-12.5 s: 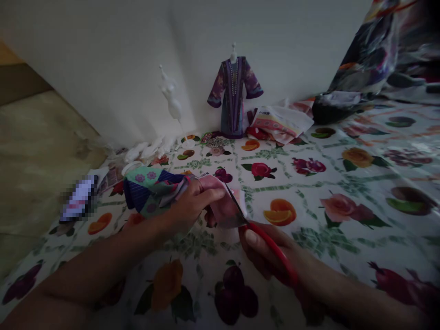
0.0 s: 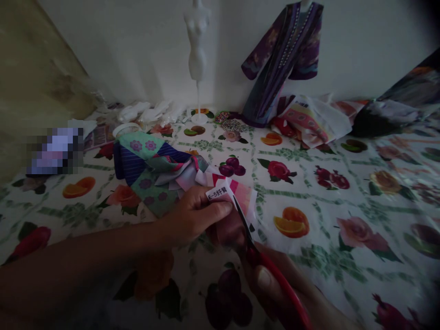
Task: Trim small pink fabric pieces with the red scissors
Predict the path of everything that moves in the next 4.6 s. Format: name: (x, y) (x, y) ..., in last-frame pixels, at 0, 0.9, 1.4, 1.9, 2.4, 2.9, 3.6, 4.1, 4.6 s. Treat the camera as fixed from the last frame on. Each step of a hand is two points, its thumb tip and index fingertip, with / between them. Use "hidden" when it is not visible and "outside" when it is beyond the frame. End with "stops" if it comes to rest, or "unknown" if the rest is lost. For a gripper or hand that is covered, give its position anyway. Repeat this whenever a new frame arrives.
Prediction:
left hand: (236, 204)/(229, 233) (235, 203)/(226, 228) (236, 205)/(231, 232) (235, 205)/(227, 227) (235, 204)/(229, 224) (235, 205)/(229, 224) (236, 204)/(229, 228) (237, 207)/(232, 231) (235, 207)/(229, 229)
right hand: (250, 266)/(235, 255) (247, 267)/(236, 266) (249, 267)/(235, 251) (249, 275)/(235, 245) (248, 266)/(234, 266) (250, 271)/(235, 252) (250, 272)/(234, 250) (248, 264)/(232, 275) (250, 273)/(234, 250)

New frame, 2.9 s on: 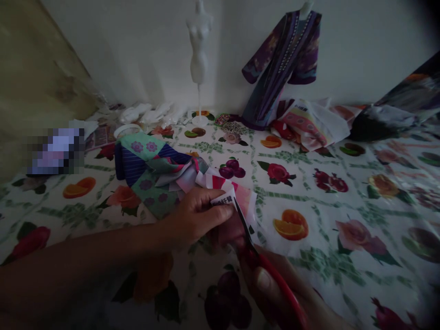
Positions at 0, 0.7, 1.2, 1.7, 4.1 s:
left hand: (235, 207)/(229, 226) (236, 206)/(229, 229) (237, 209)/(232, 233) (235, 209)/(229, 230) (239, 211)/(235, 214)
right hand: (249, 273)/(234, 254) (249, 274)/(233, 252) (248, 265)/(231, 276) (249, 274)/(234, 251) unknown

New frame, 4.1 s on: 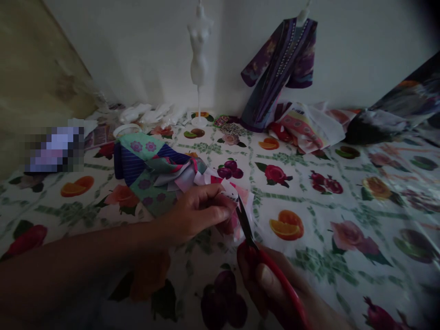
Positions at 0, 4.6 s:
left hand: (236, 210)/(232, 214) (239, 213)/(221, 231)

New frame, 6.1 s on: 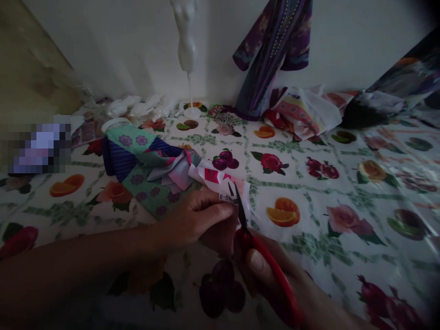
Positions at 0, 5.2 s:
small pink fabric piece with white printed edge: (222, 223) (215, 197)
left hand: (236, 206)/(234, 223) (225, 191)/(220, 202)
right hand: (239, 252)/(241, 272) (244, 261)/(232, 241)

